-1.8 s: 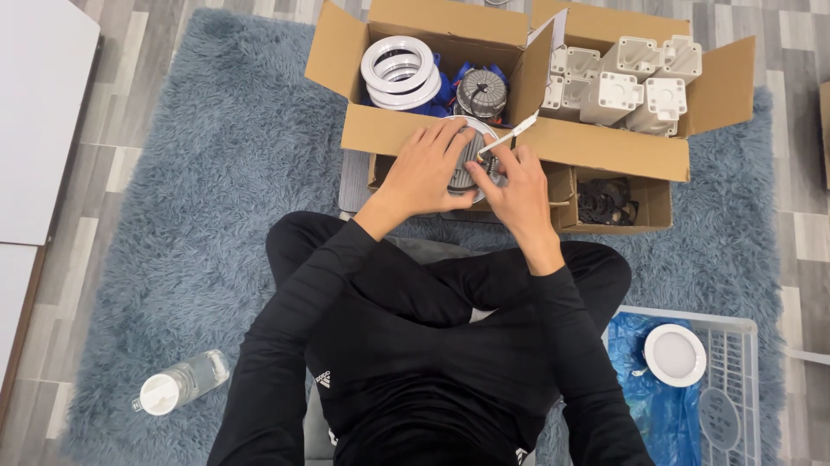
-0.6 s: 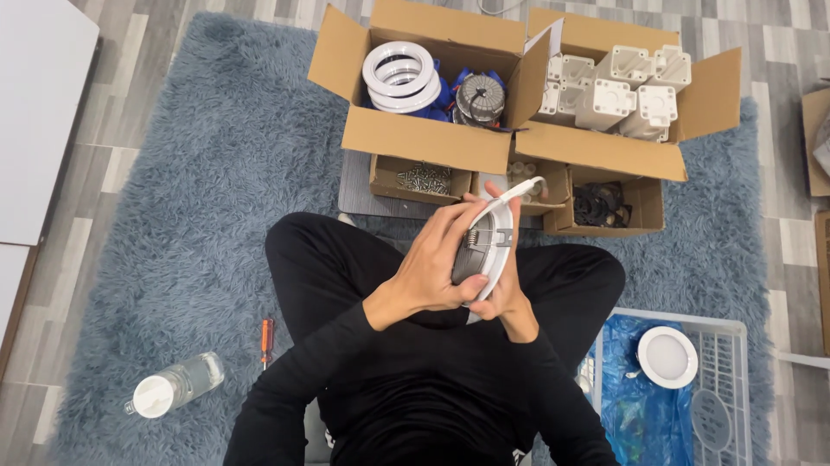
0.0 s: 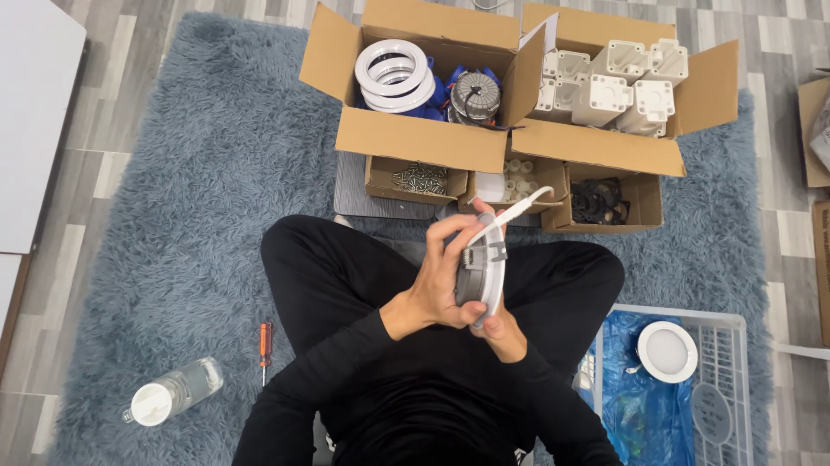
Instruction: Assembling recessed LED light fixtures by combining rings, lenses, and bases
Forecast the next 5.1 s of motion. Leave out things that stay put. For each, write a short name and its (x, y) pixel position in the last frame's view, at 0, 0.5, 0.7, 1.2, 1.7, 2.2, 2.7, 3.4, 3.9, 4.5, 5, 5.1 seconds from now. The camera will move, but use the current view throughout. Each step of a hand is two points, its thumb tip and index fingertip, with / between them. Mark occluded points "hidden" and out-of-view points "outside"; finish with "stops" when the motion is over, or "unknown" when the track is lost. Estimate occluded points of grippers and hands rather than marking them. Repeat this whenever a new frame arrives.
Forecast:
round LED light with white cable: (482, 272) (483, 279) (486, 275) (485, 278) (482, 273) (470, 269) (459, 261) (459, 270) (511, 304) (519, 305) (752, 385) (726, 378)
left hand: (491, 311)/(484, 223) (489, 324)/(483, 234) (495, 314)/(483, 227) (501, 307)/(484, 225) (499, 307)/(477, 220) (478, 300)/(459, 217) (429, 260)/(442, 212) (428, 251)/(450, 222) (493, 300)/(501, 269) (495, 302)/(503, 289) (487, 302)/(496, 294) (485, 297)/(491, 289)
right hand: (480, 319)/(494, 204) (501, 300)/(465, 294) (500, 309)/(464, 303) (510, 296)/(465, 280) (521, 275)/(465, 240) (522, 290)/(481, 220) (492, 260)/(487, 229) (495, 270)/(487, 246) (542, 304)/(539, 282) (553, 313)/(549, 297) (767, 411)/(774, 397) (745, 405)/(751, 395)

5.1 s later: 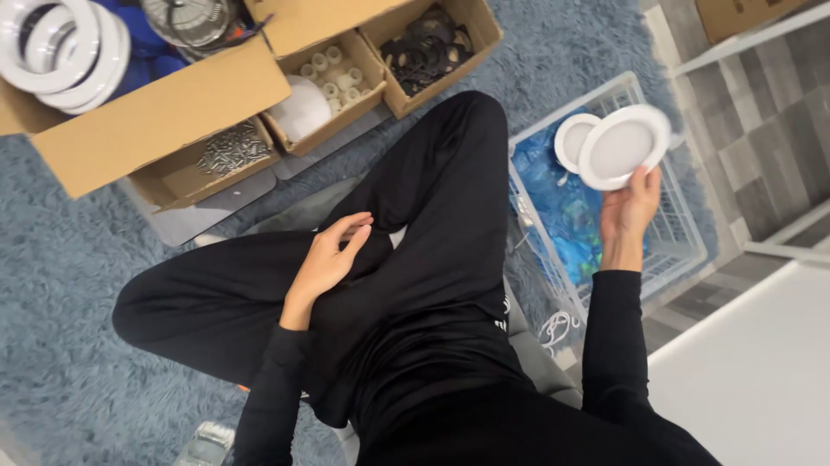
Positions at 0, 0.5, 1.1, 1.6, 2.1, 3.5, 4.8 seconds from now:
round LED light with white cable: (624, 148) (540, 162) (522, 178) hidden hidden hidden (499, 206)
white trim ring: (47, 39) (47, 39) (45, 44) (52, 22) (119, 90) (197, 99) (207, 88)
frosted round lens: hidden hidden hidden hidden hidden (271, 62) (166, 111)
left hand: (368, 229)/(372, 214) (348, 234)/(353, 215) (60, 89)/(30, 65) (48, 74)/(25, 39) (44, 164)/outside (158, 163)/(87, 117) (169, 166)/(114, 122)
right hand: (646, 162)/(648, 150) (559, 166)/(567, 159) (537, 159)/(553, 145) (331, 142)/(315, 116) (272, 112)/(306, 115) (294, 45)/(287, 21) (171, 90)/(143, 38)

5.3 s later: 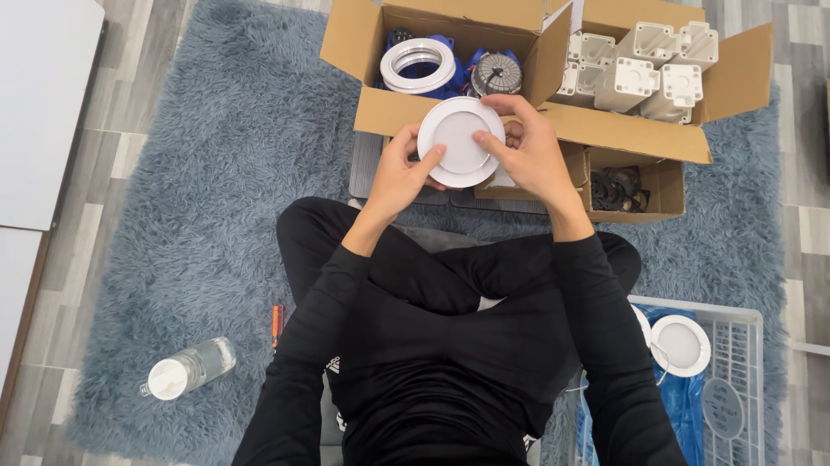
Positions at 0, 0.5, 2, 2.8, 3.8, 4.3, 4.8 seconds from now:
finned metal base with orange clips: (497, 74) (497, 74) (497, 74) (497, 74) (513, 24) (523, 212) (503, 226)
left hand: (441, 145)/(437, 127) (441, 140)/(436, 133) (472, 181)/(459, 127) (486, 159)/(471, 96) (531, 52)/outside (535, 252)/(536, 178) (499, 235)/(501, 192)
right hand: (476, 137)/(484, 99) (471, 140)/(479, 100) (518, 175)/(516, 158) (567, 257)/(569, 255) (569, 257)/(569, 254) (523, 252)/(544, 223) (503, 256)/(528, 213)

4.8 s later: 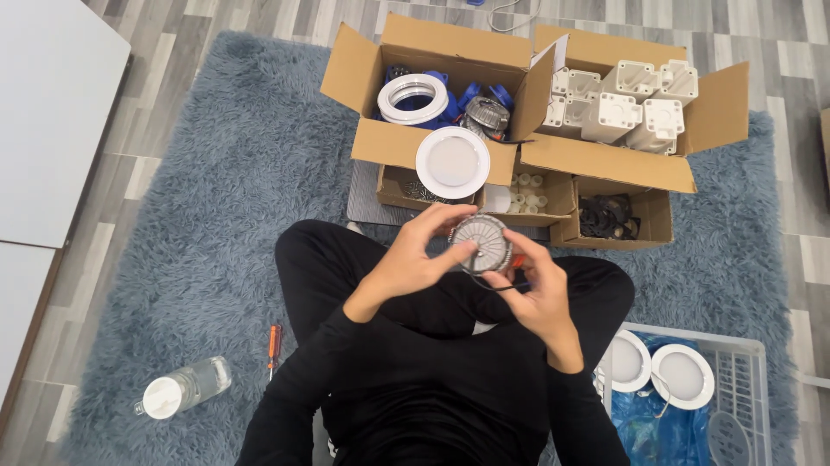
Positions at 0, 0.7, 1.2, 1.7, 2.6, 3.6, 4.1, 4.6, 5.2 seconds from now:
white trim ring: (453, 162) (453, 162) (453, 162) (453, 162) (450, 161) (461, 171) (475, 276) (480, 283) (418, 309)
frosted round lens: (453, 162) (453, 162) hidden hidden hidden hidden hidden hidden (417, 307)
finned metal base with orange clips: (480, 245) (473, 215) (456, 162) (450, 161) (451, 159) (458, 177) (459, 268) (458, 263) (371, 248)
left hand: (477, 253)/(480, 211) (452, 216)/(455, 187) (442, 165)/(435, 149) (436, 162)/(428, 152) (435, 164)/(436, 147) (455, 211)/(469, 146) (463, 305)/(469, 231) (472, 297)/(469, 231) (388, 278)/(369, 232)
right hand: (485, 274)/(508, 232) (492, 212)/(496, 194) (474, 165)/(478, 148) (462, 163)/(469, 146) (458, 163)/(466, 150) (472, 173)/(476, 151) (454, 335)/(477, 221) (476, 329)/(484, 228) (450, 288)/(415, 282)

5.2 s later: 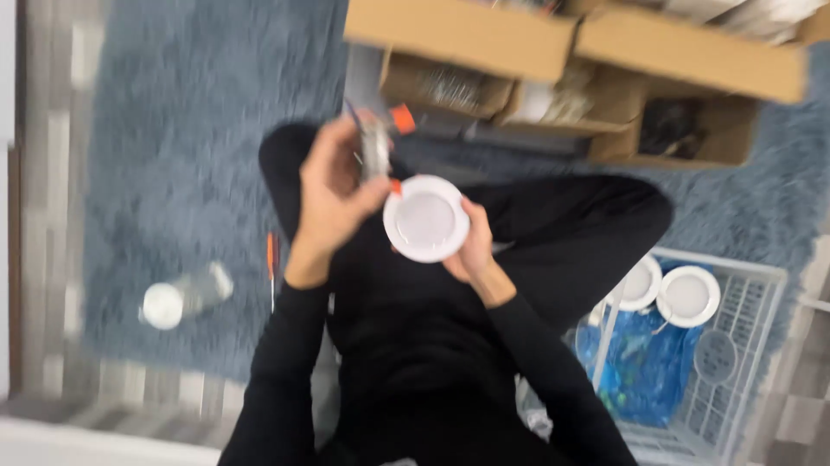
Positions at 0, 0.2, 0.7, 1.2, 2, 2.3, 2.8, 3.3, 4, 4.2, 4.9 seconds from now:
white trim ring: (427, 219) (388, 216) (339, 215) (336, 214) (336, 214) (336, 214) (337, 215) (333, 203) (330, 216) (333, 217) (436, 247)
frosted round lens: (427, 219) (386, 216) (331, 215) (321, 210) (321, 210) hidden hidden hidden hidden hidden hidden
finned metal base with orange clips: (372, 146) (287, 154) (253, 216) (355, 261) (342, 230) (339, 225) (340, 225) (340, 221) (349, 225) (349, 223) (417, 245)
left hand: (394, 186)/(368, 122) (314, 187)/(278, 130) (284, 236)/(239, 192) (367, 288)/(357, 237) (329, 237)/(320, 216) (326, 231)/(317, 212) (327, 229)/(319, 211) (327, 233)/(327, 199) (358, 229)/(340, 194) (361, 233)/(342, 196) (426, 264)/(428, 217)
right hand: (464, 194)/(422, 184) (423, 199)/(396, 195) (344, 224)/(360, 194) (396, 237)/(389, 215) (360, 225)/(356, 208) (354, 221)/(348, 205) (355, 221)/(350, 205) (349, 216)/(350, 205) (350, 222)/(344, 206) (352, 224)/(349, 201) (410, 280)/(411, 200)

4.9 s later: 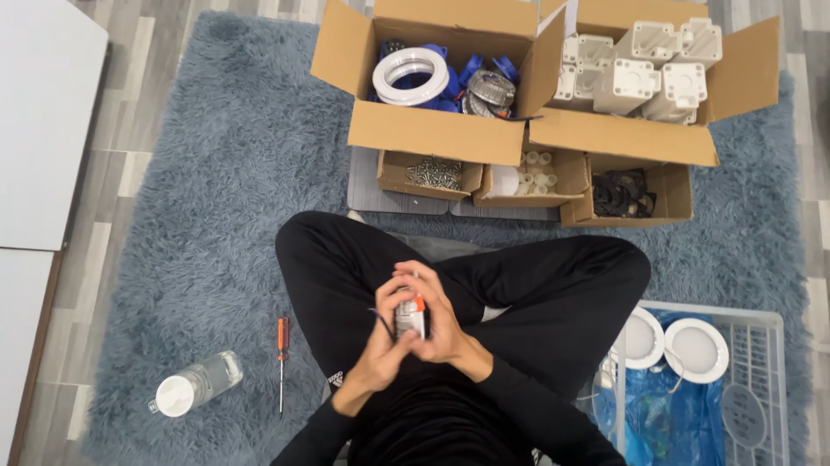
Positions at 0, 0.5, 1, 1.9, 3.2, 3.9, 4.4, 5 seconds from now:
white trim ring: (424, 317) (479, 312) (494, 307) (713, 364) (692, 357) stops
frosted round lens: hidden hidden (498, 308) (714, 364) (692, 357) stops
finned metal base with orange clips: (409, 317) (467, 310) (480, 294) (710, 366) hidden hidden hidden hidden
white trim ring: (410, 75) (410, 75) (410, 75) (410, 75) (406, 77) (431, 140) (445, 153) (458, 161)
frosted round lens: (503, 180) (503, 180) (503, 180) (503, 180) (503, 180) (492, 174) (499, 178) (535, 154)
left hand: (418, 335)/(417, 292) (476, 330)/(475, 281) (486, 299)/(495, 268) (500, 329)/(506, 310) (416, 107)/(413, 83) (407, 153)/(409, 136) (419, 159)/(419, 142) (426, 163)/(428, 148)
right hand: (403, 349)/(400, 278) (475, 326)/(469, 257) (506, 310)/(511, 275) (727, 376)/(731, 380) (573, 220)/(570, 200) (482, 187)/(500, 184) (507, 178)/(510, 163) (557, 154)/(560, 139)

